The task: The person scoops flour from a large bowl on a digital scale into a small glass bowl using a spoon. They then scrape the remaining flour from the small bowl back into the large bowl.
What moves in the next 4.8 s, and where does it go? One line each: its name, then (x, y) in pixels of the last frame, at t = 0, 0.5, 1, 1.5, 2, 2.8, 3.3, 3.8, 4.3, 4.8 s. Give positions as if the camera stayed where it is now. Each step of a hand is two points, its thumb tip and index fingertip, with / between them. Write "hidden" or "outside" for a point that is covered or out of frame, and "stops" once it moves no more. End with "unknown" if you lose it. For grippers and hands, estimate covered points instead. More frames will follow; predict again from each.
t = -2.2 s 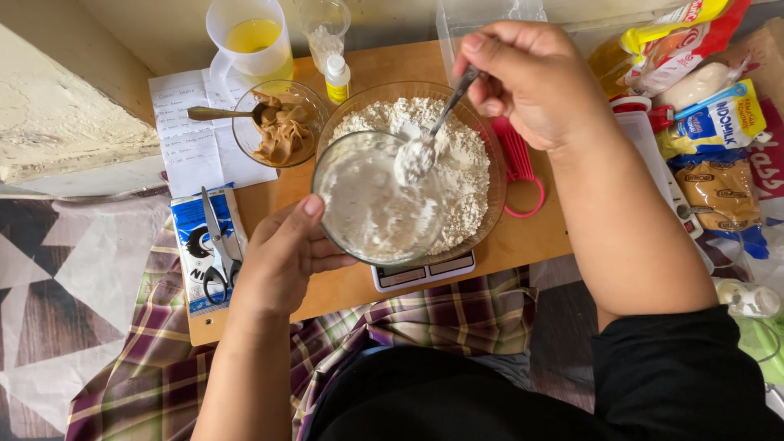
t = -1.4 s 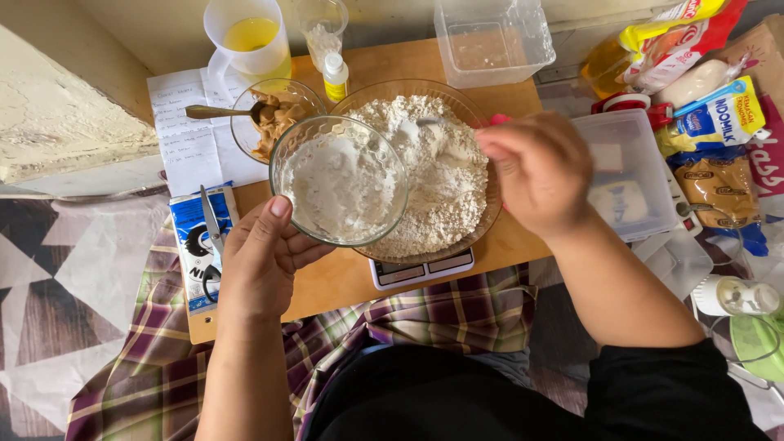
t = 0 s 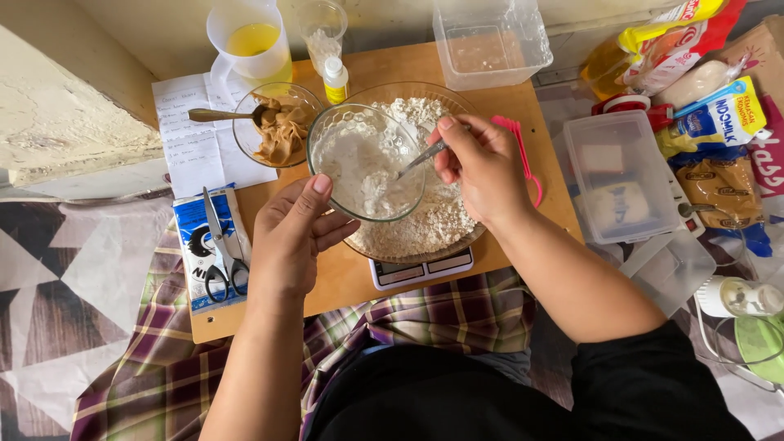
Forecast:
small glass bowl: (366, 163) (319, 167) (322, 172) (350, 175) (366, 178) (374, 168) (337, 163) (341, 164) (363, 164) (362, 153)
silver metal spoon: (416, 162) (445, 95) (438, 133) (425, 134) (419, 158) (415, 169) (461, 126) (461, 137) (426, 153) (410, 194)
left hand: (321, 180)/(338, 183) (271, 198)/(293, 191) (273, 201)/(293, 194) (305, 204)/(318, 199) (321, 203)/(334, 197) (339, 197)/(340, 192) (301, 198)/(303, 198) (301, 199)/(307, 187) (348, 212)/(326, 175) (356, 197)/(331, 172)
right hand: (442, 119)/(430, 134) (487, 46)/(482, 61) (460, 105)/(450, 119) (479, 150)/(453, 146) (462, 146)/(438, 156) (453, 124)/(438, 142) (517, 90)/(506, 101) (495, 154)/(480, 147) (462, 187)/(449, 174) (456, 186)/(435, 193)

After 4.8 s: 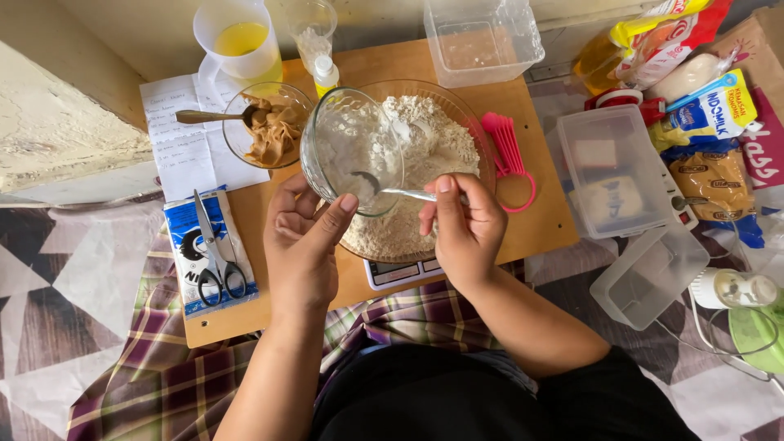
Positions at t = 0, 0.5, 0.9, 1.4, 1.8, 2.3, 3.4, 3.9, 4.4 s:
small glass bowl: (353, 152) (350, 149) (310, 143) (327, 149) (374, 192) (389, 227) (392, 213) (388, 196) (387, 195)
silver metal spoon: (402, 192) (406, 169) (452, 136) (451, 134) (426, 142) (425, 180) (420, 176) (415, 186) (406, 174)
left hand: (347, 197)/(322, 172) (346, 197)/(315, 173) (304, 196)/(280, 177) (306, 203)/(294, 184) (304, 197)/(336, 209) (316, 210)/(328, 234) (331, 190)/(341, 218) (326, 191)/(336, 206) (327, 199)/(341, 198)
right hand: (448, 184)/(427, 191) (456, 137)/(446, 153) (508, 103)/(492, 118) (506, 154)/(488, 145) (466, 151)/(456, 145) (456, 180)/(451, 182) (444, 165)/(438, 168) (437, 182)/(432, 183) (446, 159)/(438, 169)

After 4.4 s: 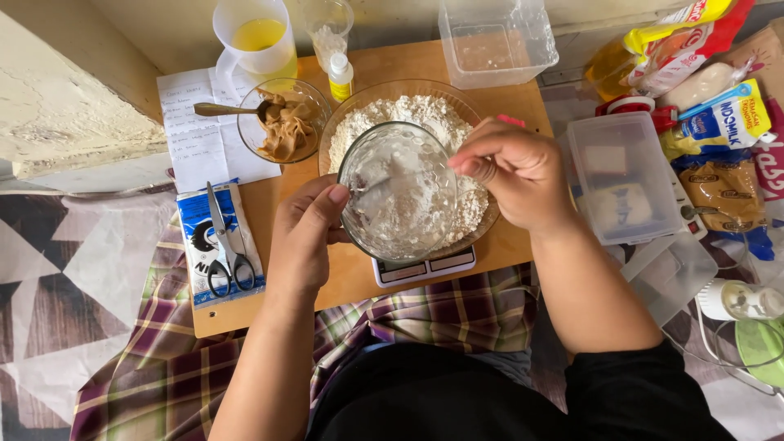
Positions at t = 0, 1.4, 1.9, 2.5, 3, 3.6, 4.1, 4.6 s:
small glass bowl: (398, 192) (402, 179) (388, 158) (379, 160) (323, 155) (331, 157) (354, 159) (377, 156)
silver metal spoon: (419, 172) (448, 138) (437, 172) (434, 154) (460, 132) (459, 150) (487, 132) (450, 168)
left hand: (339, 194)/(352, 194) (347, 188)/(355, 180) (355, 181)/(349, 179) (345, 191)/(341, 178) (283, 196)/(285, 186) (293, 197)/(295, 187) (318, 201)/(312, 179) (372, 213)/(342, 177)
right hand: (460, 157)/(451, 168) (490, 133)/(478, 135) (470, 152)/(466, 147) (475, 126)/(471, 119) (501, 110)/(497, 104) (481, 149)/(475, 146) (540, 166)/(523, 155) (488, 179)/(471, 174)

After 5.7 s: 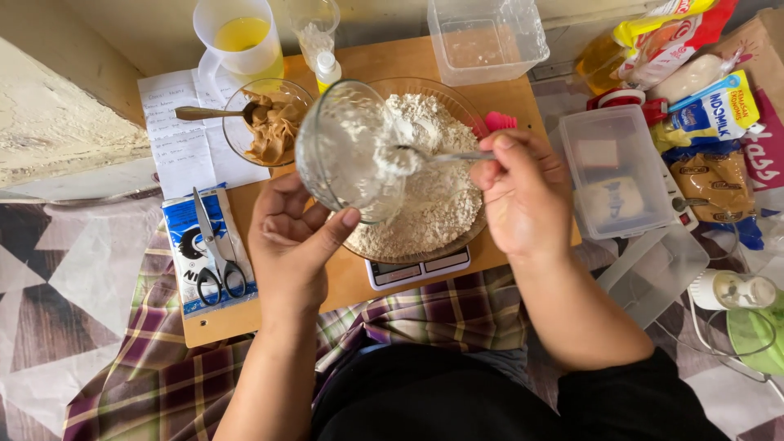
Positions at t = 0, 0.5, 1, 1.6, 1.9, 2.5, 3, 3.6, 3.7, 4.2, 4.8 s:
small glass bowl: (350, 152) (319, 143) (332, 144) (386, 178) (388, 179) (397, 201) (389, 185) (409, 198) (398, 188) (393, 184) (398, 176)
silver metal spoon: (447, 156) (448, 159) (463, 127) (428, 144) (423, 181) (406, 215) (429, 200) (433, 160) (438, 144) (441, 134) (397, 224)
left hand: (358, 215)/(310, 182) (322, 205)/(276, 182) (325, 201)/(289, 172) (332, 216)/(337, 183) (349, 215)/(344, 171) (355, 207)/(359, 186) (359, 211)/(344, 173) (354, 184)/(364, 188) (345, 183)/(353, 177) (347, 184)/(352, 173) (349, 189)/(360, 166)
right hand: (501, 142)/(495, 139) (473, 155)/(463, 154) (503, 155)/(487, 148) (473, 150)/(458, 147) (465, 168)/(452, 173) (426, 245)/(421, 243) (448, 223)/(444, 217) (463, 150)/(456, 153) (472, 143)/(468, 148) (468, 135)/(464, 142) (422, 263)/(421, 260)

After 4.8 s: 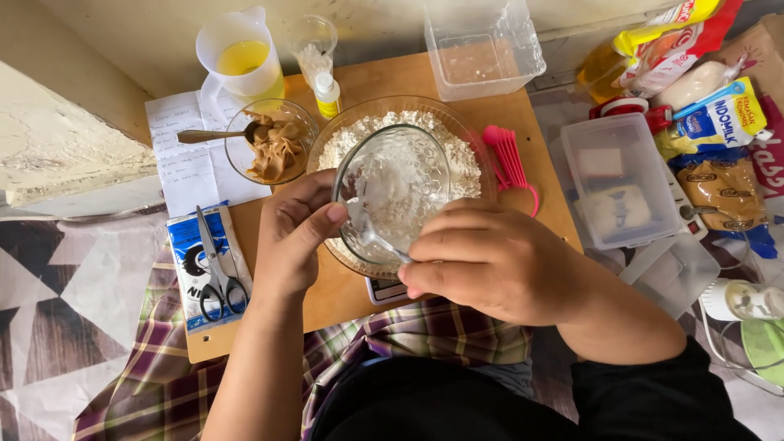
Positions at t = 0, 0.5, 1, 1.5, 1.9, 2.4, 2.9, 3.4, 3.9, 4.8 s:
small glass bowl: (392, 195) (392, 191) (403, 206) (406, 208) (406, 203) (411, 208) (407, 205) (403, 201) (405, 201) (382, 151)
silver metal spoon: (387, 246) (422, 227) (427, 206) (444, 181) (422, 214) (443, 162) (438, 182) (448, 185) (461, 172) (428, 178)
left hand: (343, 209)/(356, 184) (341, 208)/(351, 182) (345, 212)/(357, 188) (349, 215)/(363, 187) (353, 216)/(353, 185) (360, 223)/(367, 192) (360, 221)/(365, 188) (358, 221)/(364, 185) (360, 227)/(361, 186) (368, 184)/(345, 157)
right hand: (411, 285)/(411, 282) (453, 269)/(453, 256) (465, 200)/(451, 199) (476, 184)/(459, 182) (447, 242)/(441, 232) (478, 172)/(470, 168) (469, 171)/(451, 178) (483, 172)/(466, 175) (495, 162)/(479, 163) (463, 164)/(455, 167)

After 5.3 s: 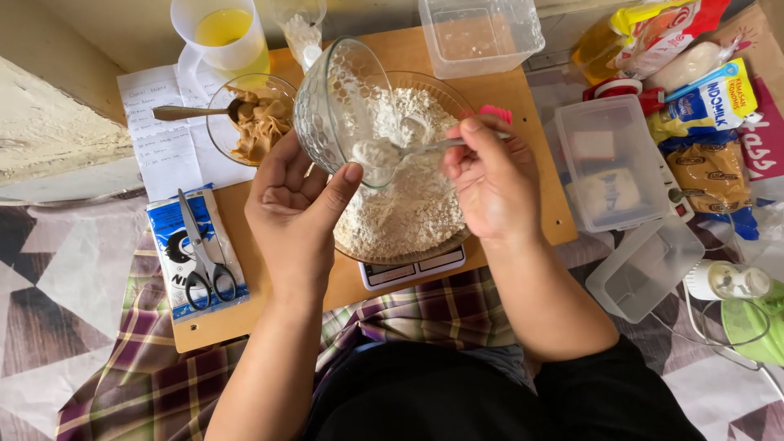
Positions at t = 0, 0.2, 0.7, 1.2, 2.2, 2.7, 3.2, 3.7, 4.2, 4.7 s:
small glass bowl: (345, 113) (326, 112) (327, 126) (378, 131) (396, 133) (401, 135) (396, 124) (392, 115) (386, 115) (395, 130)
silver metal spoon: (426, 147) (465, 129) (453, 155) (449, 127) (440, 135) (460, 131) (472, 117) (466, 101) (464, 108) (452, 116)
left hand: (357, 169)/(306, 130) (338, 170)/(288, 130) (328, 187)/(283, 134) (364, 201)/(330, 111) (368, 207)/(338, 107) (365, 213)/(340, 106) (368, 197)/(330, 104) (381, 190)/(336, 102) (377, 195)/(327, 104) (357, 190)/(329, 107)
right hand: (467, 126)/(465, 126) (508, 113)/(506, 110) (479, 183)/(466, 175) (470, 148)/(473, 145) (480, 148)/(462, 144) (481, 144)/(476, 136) (488, 144)/(491, 138) (486, 122)/(489, 116) (490, 130)/(489, 124) (486, 127)/(470, 130)

